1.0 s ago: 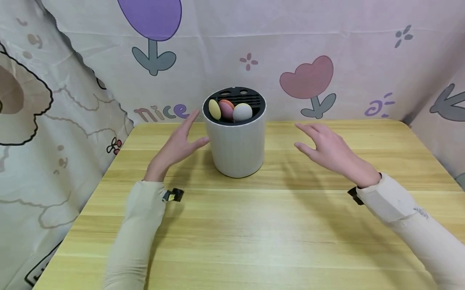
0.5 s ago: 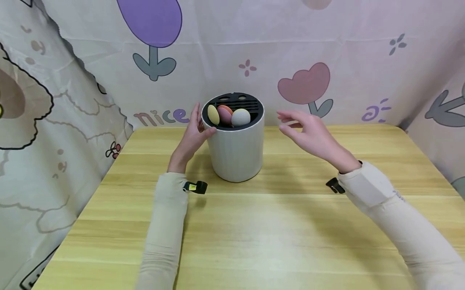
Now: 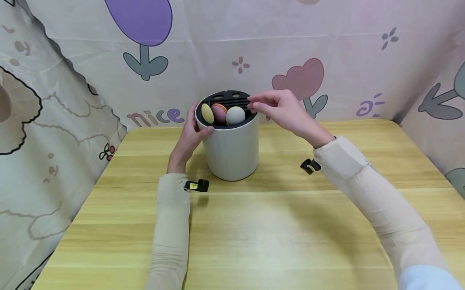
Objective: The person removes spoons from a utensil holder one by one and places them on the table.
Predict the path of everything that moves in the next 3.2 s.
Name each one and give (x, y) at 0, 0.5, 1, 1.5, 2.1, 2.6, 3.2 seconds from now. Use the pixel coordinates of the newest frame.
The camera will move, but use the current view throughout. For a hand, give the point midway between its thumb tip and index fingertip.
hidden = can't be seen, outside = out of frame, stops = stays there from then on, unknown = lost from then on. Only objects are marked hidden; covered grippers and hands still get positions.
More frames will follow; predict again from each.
yellow plastic spoon: hidden hidden (236, 109) (233, 108) (233, 101) (232, 98) (226, 88)
right hand: (246, 103) (234, 106) (235, 111) (233, 107) (231, 92) (230, 91) (224, 78)

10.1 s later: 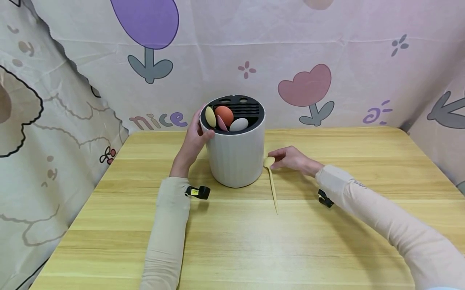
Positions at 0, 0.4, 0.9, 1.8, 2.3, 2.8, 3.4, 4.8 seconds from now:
white plastic spoon: (239, 125) (239, 125) (239, 125) (239, 125) (239, 125) (239, 125) (238, 125) (240, 111)
right hand: (266, 161) (268, 162) (268, 156) (272, 117) (260, 106) (244, 111) (235, 117) (237, 107)

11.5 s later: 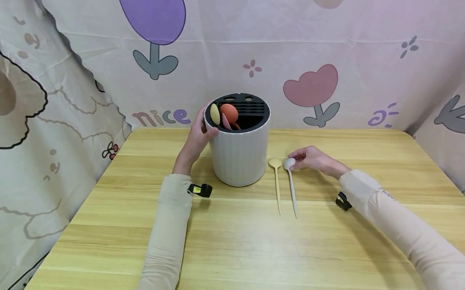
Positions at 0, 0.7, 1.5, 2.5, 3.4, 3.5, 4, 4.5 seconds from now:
right hand: (286, 163) (286, 163) (288, 158) (280, 119) (248, 109) (244, 109) (224, 114) (218, 122)

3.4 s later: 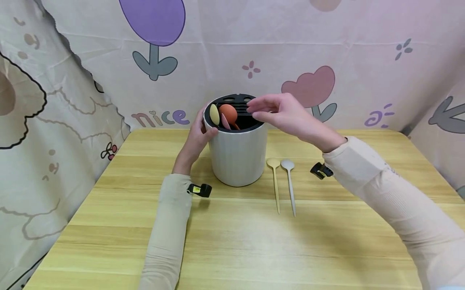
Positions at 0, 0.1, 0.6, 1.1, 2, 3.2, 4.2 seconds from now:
pink plastic spoon: (225, 122) (225, 122) (225, 122) (224, 121) (231, 120) (242, 106) (252, 69)
right hand: (247, 109) (243, 109) (224, 114) (217, 122) (228, 118) (242, 102) (252, 62)

